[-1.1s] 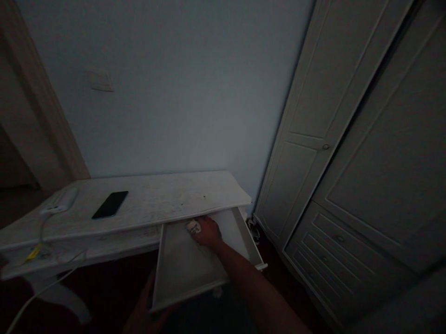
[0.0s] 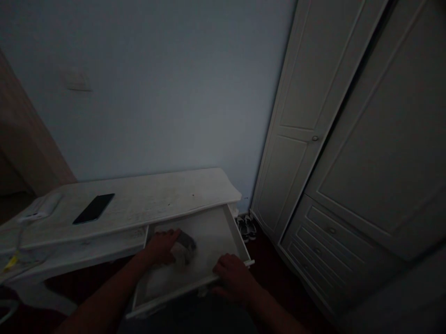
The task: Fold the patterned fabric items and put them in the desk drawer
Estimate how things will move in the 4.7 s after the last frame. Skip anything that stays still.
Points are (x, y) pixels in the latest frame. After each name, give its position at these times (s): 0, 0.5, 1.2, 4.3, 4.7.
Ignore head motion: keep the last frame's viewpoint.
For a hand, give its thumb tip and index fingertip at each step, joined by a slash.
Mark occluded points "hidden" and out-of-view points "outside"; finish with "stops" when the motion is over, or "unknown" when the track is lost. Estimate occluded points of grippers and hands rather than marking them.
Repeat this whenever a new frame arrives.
brown and beige patterned cloth: (183, 250) (212, 263) (218, 224) hidden hidden
left hand: (169, 264)/(182, 235) (214, 274)/(219, 252) (215, 226)/(216, 213) unknown
right hand: (210, 297)/(214, 274) (223, 280)/(221, 276) (221, 286)/(223, 284) (218, 265)/(221, 263) (217, 267)/(220, 264)

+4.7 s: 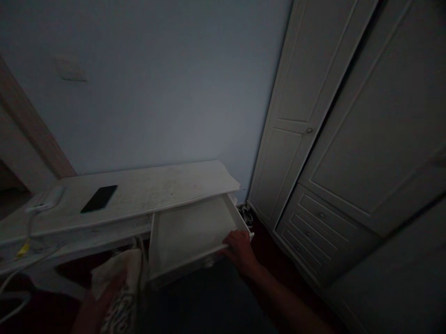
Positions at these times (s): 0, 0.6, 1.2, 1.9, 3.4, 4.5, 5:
brown and beige patterned cloth: hidden (194, 271) (216, 260) (169, 290) (177, 218) hidden (195, 229)
right hand: (219, 248)/(222, 246) (238, 251)/(235, 235) (246, 248)/(246, 226) (243, 245)/(246, 228) (250, 242)/(242, 233) stops

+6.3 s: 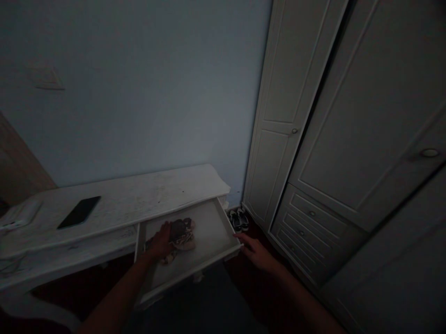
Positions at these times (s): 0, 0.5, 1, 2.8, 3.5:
brown and beige patterned cloth: (178, 237) (181, 243) (184, 250) (182, 229) (199, 231)
right hand: (239, 246)/(233, 236) (238, 246)/(232, 236) (239, 246)/(233, 235) (194, 204)/(192, 208) (197, 194)/(201, 201)

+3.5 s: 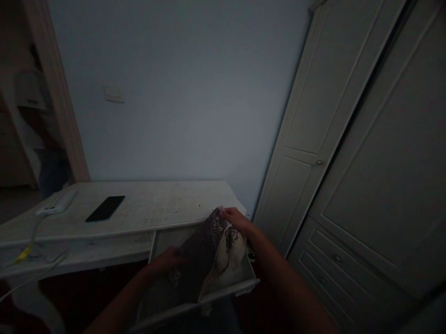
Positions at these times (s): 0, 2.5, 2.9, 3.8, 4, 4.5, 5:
brown and beige patterned cloth: (211, 252) (167, 295) (199, 291) (195, 293) (232, 280) (234, 235) (228, 240)
left hand: (193, 258)/(192, 256) (149, 314)/(144, 278) (150, 316)/(159, 289) (146, 315)/(165, 280) (155, 317)/(175, 292) (167, 313)/(177, 303) (165, 312)/(177, 298)
right hand: (215, 211)/(216, 218) (157, 298)/(152, 291) (195, 291)/(188, 291) (188, 297)/(184, 292) (222, 281)/(218, 277) (220, 239)/(218, 236) (222, 247)/(218, 236)

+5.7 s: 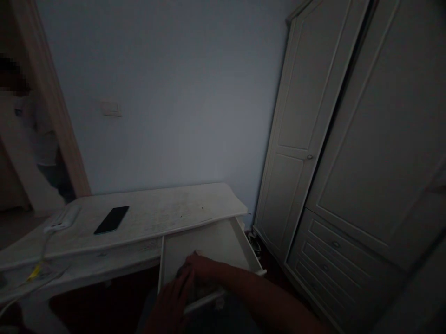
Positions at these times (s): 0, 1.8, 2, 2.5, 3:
brown and beige patterned cloth: hidden (210, 235) (201, 236) (168, 251) (182, 292)
left hand: (178, 307)/(194, 276) (180, 316)/(184, 307) (181, 313)/(183, 305) (180, 314)/(181, 306) (182, 310)/(182, 297)

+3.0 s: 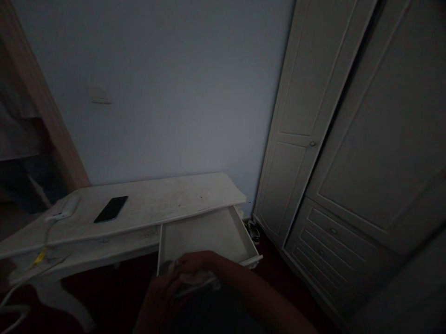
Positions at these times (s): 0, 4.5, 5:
brown and beige patterned cloth: (183, 275) (251, 246) (250, 239)
left hand: (182, 290)/(182, 279) (189, 292)/(192, 284) (187, 292)/(189, 287)
right hand: (178, 279)/(178, 279) (250, 230)/(248, 227) unknown

